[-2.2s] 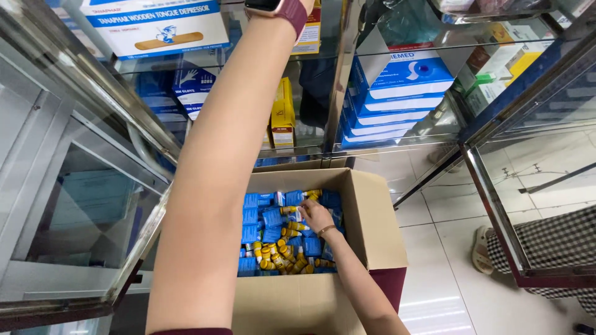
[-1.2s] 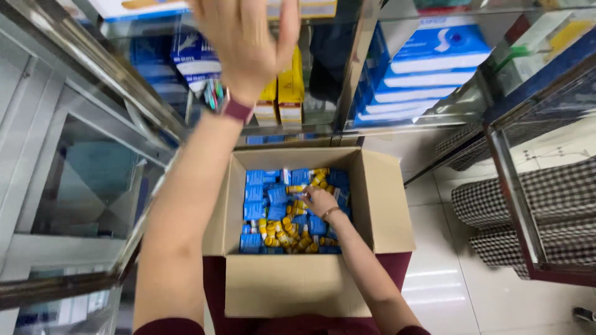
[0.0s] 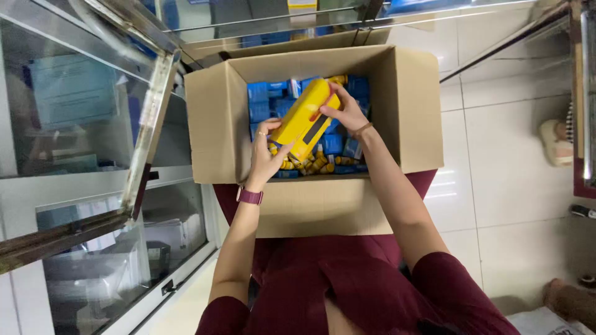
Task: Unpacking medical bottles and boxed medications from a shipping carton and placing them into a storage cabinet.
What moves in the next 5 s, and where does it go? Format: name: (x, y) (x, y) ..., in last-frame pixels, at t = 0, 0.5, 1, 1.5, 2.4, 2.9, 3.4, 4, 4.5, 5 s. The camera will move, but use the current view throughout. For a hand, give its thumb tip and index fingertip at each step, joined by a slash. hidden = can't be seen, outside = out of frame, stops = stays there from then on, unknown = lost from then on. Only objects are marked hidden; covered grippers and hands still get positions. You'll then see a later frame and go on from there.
yellow medicine box: (305, 119) (305, 125) (299, 115) stops
small yellow bottle with white cap: hidden hidden hidden hidden hidden hidden (341, 130) (318, 114) stops
left hand: (289, 138)/(278, 125) (283, 129)/(280, 124) (277, 119)/(277, 129) (275, 129)/(278, 119) (270, 129)/(281, 111) (270, 135)/(275, 98) (278, 136)/(280, 100) stops
right hand: (322, 108)/(327, 81) (325, 114)/(328, 101) (332, 102)/(336, 107) (336, 104)/(342, 110) (332, 110)/(337, 110) (340, 120)/(341, 116) (343, 127)/(350, 124) (323, 107)/(324, 106) (325, 150)/(332, 140) (321, 144)/(331, 126)

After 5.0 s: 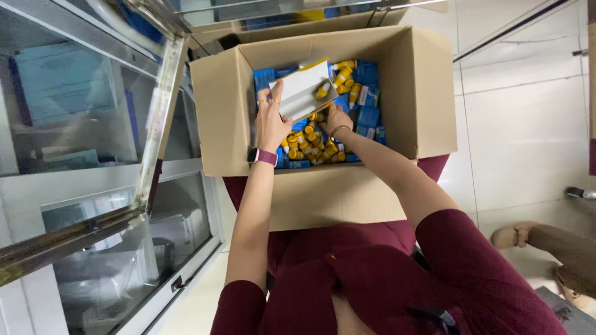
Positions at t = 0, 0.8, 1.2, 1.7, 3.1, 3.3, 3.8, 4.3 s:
small yellow bottle with white cap: hidden (338, 130) (321, 99) (328, 103) stops
small yellow bottle with white cap: hidden hidden hidden hidden hidden hidden (330, 152) (322, 101)
right hand: (319, 127)/(329, 108) (334, 120)/(341, 114) (325, 93)/(327, 93) (325, 145)/(323, 131) (321, 115)/(324, 110) (334, 152)/(328, 143) (331, 149)/(314, 143) (322, 102)/(325, 95)

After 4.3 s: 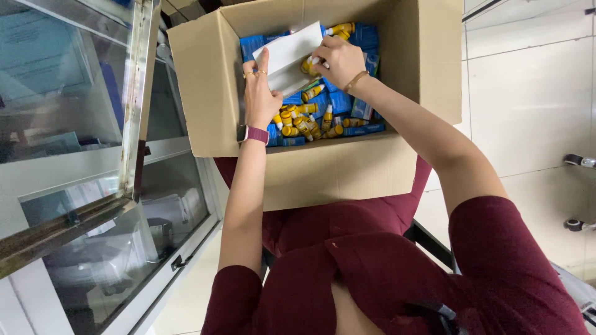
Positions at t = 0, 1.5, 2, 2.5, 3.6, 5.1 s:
right hand: (315, 68)/(317, 60) (315, 69)/(315, 64) (312, 88)/(314, 82) (328, 128)/(322, 118) (304, 74)/(309, 66) (294, 77)/(295, 69)

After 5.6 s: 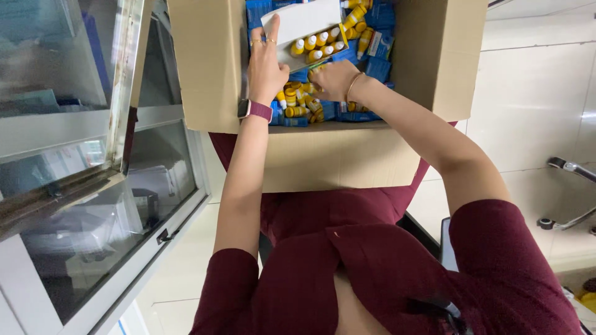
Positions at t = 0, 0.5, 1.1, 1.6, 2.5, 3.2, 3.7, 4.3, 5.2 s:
small yellow bottle with white cap: hidden hidden hidden (365, 12) (357, 3) (285, 55) stops
small yellow bottle with white cap: hidden hidden hidden (359, 109) (359, 109) (359, 109) (359, 109) (361, 109) (295, 65)
right hand: (313, 92)/(319, 80) (310, 95)/(316, 83) (307, 57)/(310, 47) (354, 17)/(361, 14) (362, 4)/outside (294, 54)/(298, 49) (369, 112)/(364, 100) (368, 110)/(354, 106) (300, 63)/(296, 55)

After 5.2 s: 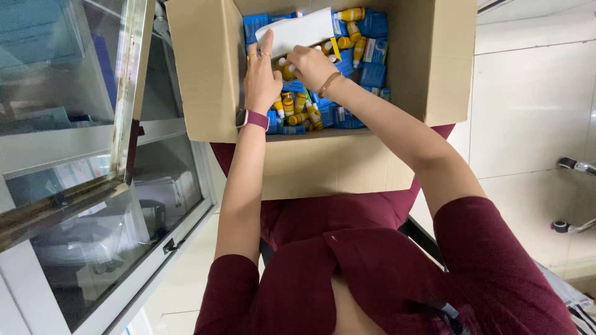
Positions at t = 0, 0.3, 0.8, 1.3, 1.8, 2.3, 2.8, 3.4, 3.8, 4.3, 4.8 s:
yellow medicine box: (297, 41) (297, 44) (300, 46) (301, 47) (300, 44) (297, 47) (298, 47) (297, 44) (302, 50) (308, 61) (303, 54)
small yellow bottle with white cap: hidden hidden hidden (311, 103) (277, 69) (272, 67) (272, 67) hidden hidden hidden hidden
small yellow bottle with white cap: hidden hidden hidden hidden hidden (299, 103) (289, 103) (278, 75) (278, 79) hidden hidden
left hand: (272, 73)/(268, 29) (271, 71)/(268, 28) (270, 66)/(270, 27) (265, 64)/(269, 30) (265, 62)/(267, 30) (264, 63)/(266, 30) (264, 63)/(265, 30) (261, 63)/(263, 31) (262, 62)/(268, 34) (288, 74)/(271, 26) (290, 74)/(290, 43)
right hand: (293, 70)/(289, 62) (303, 85)/(305, 81) (308, 112)/(318, 90) (317, 117)/(316, 106) (279, 72)/(275, 68) (308, 109)/(303, 98) (289, 115)/(291, 100) (282, 81)/(278, 70) (341, 34)/(346, 14) (326, 61)/(325, 40) (331, 52)/(326, 27)

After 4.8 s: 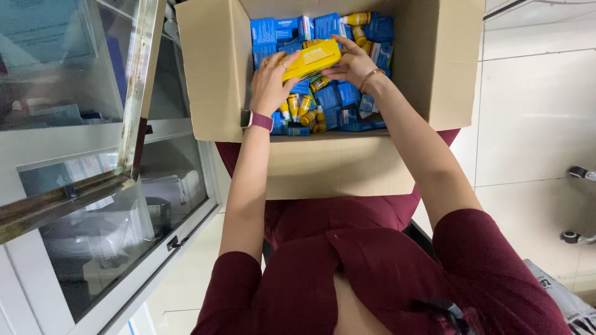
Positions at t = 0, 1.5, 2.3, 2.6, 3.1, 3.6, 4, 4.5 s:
yellow medicine box: (310, 61) outside outside outside hidden hidden hidden hidden
yellow medicine box: hidden outside outside outside outside (345, 61) (333, 77) (319, 65)
left hand: (297, 80)/(297, 50) outside outside outside outside (316, 91)/(312, 60) (299, 87)/(301, 73) (278, 80)/(274, 51)
right hand: (338, 60)/(333, 35) (342, 44)/(341, 41) (341, 78)/(339, 70) (339, 87)/(340, 77) (341, 90)/(342, 79) (365, 61)/(370, 33) (338, 79)/(361, 52) (346, 42)/(347, 49)

